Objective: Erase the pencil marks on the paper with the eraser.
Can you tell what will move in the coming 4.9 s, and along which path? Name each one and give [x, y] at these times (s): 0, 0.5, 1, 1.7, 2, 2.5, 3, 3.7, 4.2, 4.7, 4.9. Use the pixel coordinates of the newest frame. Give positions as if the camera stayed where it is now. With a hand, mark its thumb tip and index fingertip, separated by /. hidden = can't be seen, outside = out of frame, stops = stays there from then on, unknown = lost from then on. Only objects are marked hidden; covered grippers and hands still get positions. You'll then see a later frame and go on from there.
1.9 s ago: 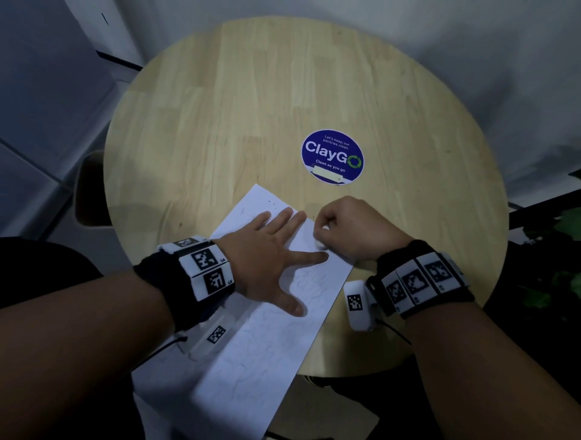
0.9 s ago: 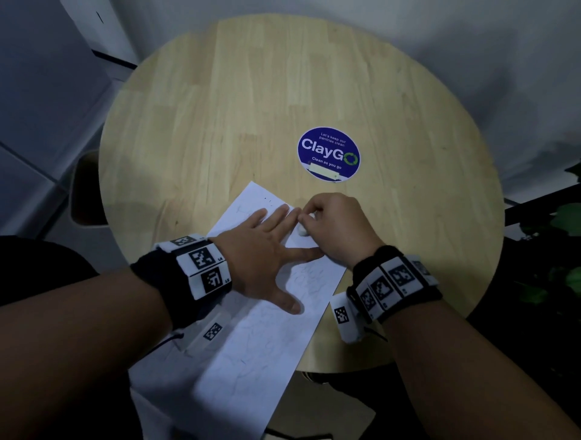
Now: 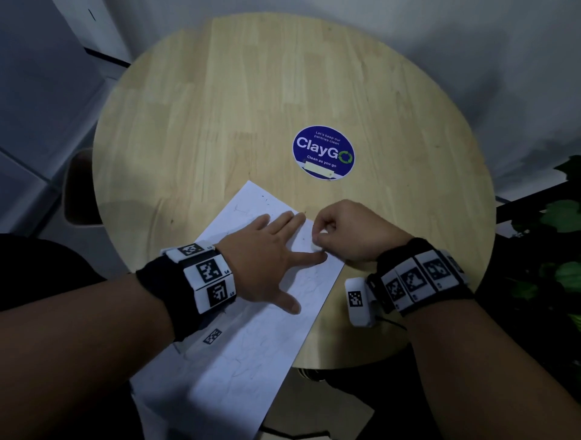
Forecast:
small white eraser: [318, 247] [313, 225] [319, 232] [316, 243] [317, 237] [312, 228] [315, 235] [311, 227] [313, 227] [375, 177] [326, 195]
left hand: [304, 306]/[328, 248] [299, 315]/[328, 248] [298, 317]/[327, 249] [294, 319]/[327, 248] [294, 319]/[327, 249] [294, 318]/[327, 249] [293, 311]/[328, 247] [293, 314]/[329, 252] [293, 314]/[330, 251] [273, 272]/[292, 218] [259, 302]/[278, 254]
right hand: [318, 234]/[316, 239] [315, 217]/[312, 223] [318, 223]/[318, 228] [318, 228]/[315, 236] [317, 227]/[317, 232] [313, 216]/[311, 224] [314, 224]/[314, 230] [310, 218]/[310, 223] [312, 218]/[312, 222] [376, 174]/[371, 181] [323, 193]/[318, 197]

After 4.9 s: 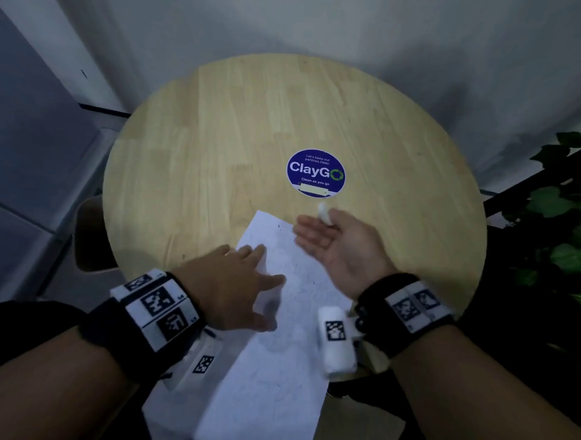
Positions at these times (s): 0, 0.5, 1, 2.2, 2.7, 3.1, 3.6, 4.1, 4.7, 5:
small white eraser: [325, 213] [302, 206] [294, 227] [304, 240] [300, 229] [307, 250] [308, 250] [332, 235] [321, 225] [329, 230]
white paper sheet with pencil marks: [260, 334] [276, 332] [279, 332] [277, 329] [277, 329] [277, 329] [277, 329] [272, 331] stops
left hand: [277, 323]/[287, 273] [278, 321]/[292, 274] [286, 313]/[294, 270] [312, 300]/[318, 248] [312, 304]/[319, 248] [311, 308]/[318, 251] [312, 307]/[319, 250] [315, 303]/[323, 254] [318, 310]/[327, 256] [321, 306]/[327, 255]
right hand: [322, 211]/[317, 215] [302, 210]/[296, 209] [294, 225]/[291, 228] [305, 233]/[305, 238] [302, 224]/[302, 230] [307, 237]/[306, 244] [307, 240]/[307, 246] [336, 226]/[336, 233] [325, 217]/[324, 223] [332, 223]/[331, 228]

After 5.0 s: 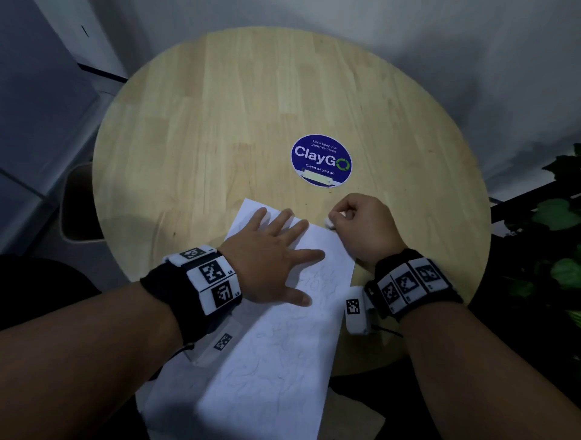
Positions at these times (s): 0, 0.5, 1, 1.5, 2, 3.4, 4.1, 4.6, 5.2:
small white eraser: [330, 221] [336, 220] [344, 217] [326, 220] [315, 225] [324, 191] [382, 188] [355, 206] [265, 241]
white paper sheet with pencil marks: [261, 320] [309, 322] [310, 319] [310, 319] [310, 319] [327, 319] [326, 312] stops
left hand: [313, 298]/[325, 247] [318, 295]/[321, 249] [308, 297]/[324, 241] [309, 300]/[325, 241] [310, 304]/[324, 243] [267, 301]/[289, 249] [254, 302]/[278, 256] [257, 262]/[254, 209] [270, 272]/[261, 213]
right hand: [333, 214]/[331, 219] [342, 214]/[340, 218] [349, 210]/[351, 214] [332, 211]/[330, 215] [316, 216]/[321, 220] [326, 189]/[313, 201] [384, 187]/[377, 190] [354, 200]/[350, 207] [269, 226]/[270, 236]

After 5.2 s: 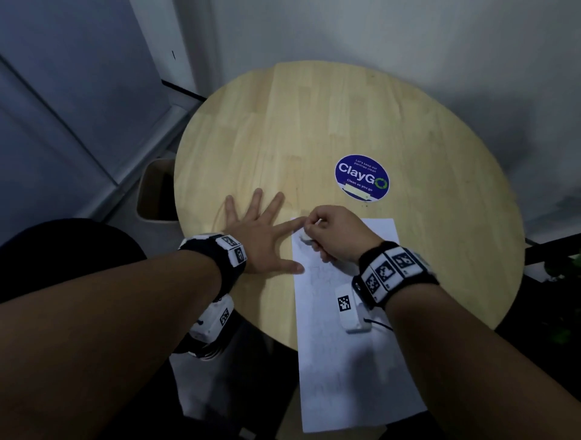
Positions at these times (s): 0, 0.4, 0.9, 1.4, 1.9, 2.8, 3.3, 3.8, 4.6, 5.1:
small white eraser: [306, 238] [301, 250] [300, 249] [300, 250] [303, 232] [304, 236] [304, 249] [307, 252] [305, 234] [300, 239]
right hand: [311, 225]/[310, 234] [302, 239]/[300, 245] [303, 238]/[302, 244] [303, 241]/[301, 246] [306, 226]/[303, 229] [306, 228]/[303, 231] [309, 244]/[307, 248] [310, 248]/[309, 251] [310, 230]/[307, 233] [305, 232]/[300, 237]

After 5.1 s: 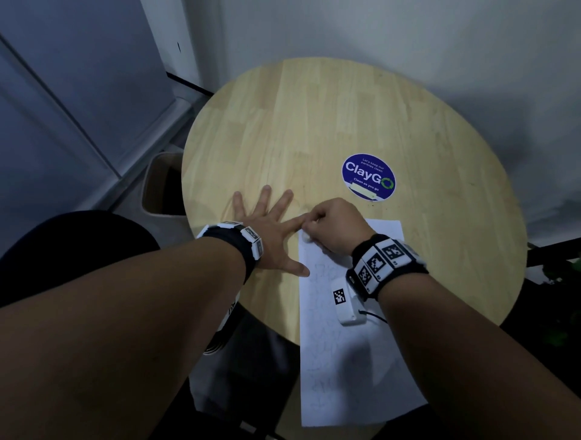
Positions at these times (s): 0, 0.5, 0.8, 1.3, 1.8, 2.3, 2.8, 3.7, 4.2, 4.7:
small white eraser: [307, 237] [306, 254] [331, 229] [321, 230] [315, 252] [317, 236] [317, 244] [318, 248] [304, 249] [312, 238]
left hand: [312, 273]/[311, 211] [312, 273]/[310, 212] [310, 273]/[312, 212] [324, 272]/[321, 210] stops
right hand: [312, 230]/[308, 235] [309, 246]/[305, 251] [338, 221]/[336, 228] [323, 220]/[324, 227] [320, 246]/[319, 251] [322, 230]/[317, 234] [323, 239]/[318, 243] [322, 242]/[321, 246] [312, 246]/[307, 248] [317, 234]/[313, 238]

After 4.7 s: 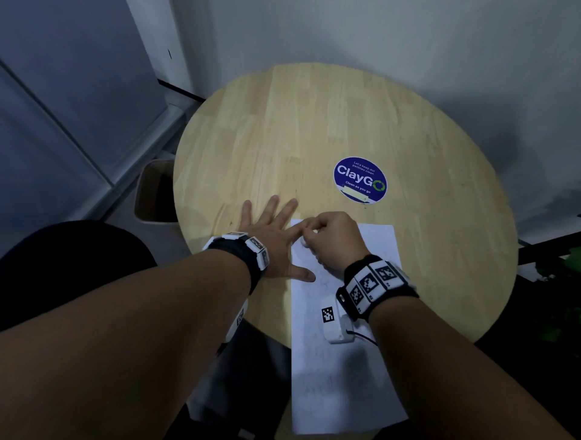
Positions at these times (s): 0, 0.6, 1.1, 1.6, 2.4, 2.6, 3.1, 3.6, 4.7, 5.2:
small white eraser: [305, 242] [315, 241] [313, 237] [311, 255] [316, 239] [316, 255] [318, 246] [321, 238] [320, 256] [322, 241]
right hand: [310, 238]/[306, 242] [318, 235]/[316, 240] [318, 230]/[314, 235] [316, 252]/[313, 255] [318, 229]/[317, 233] [319, 249]/[318, 252] [320, 241]/[320, 245] [324, 230]/[323, 236] [324, 248]/[323, 252] [324, 232]/[323, 237]

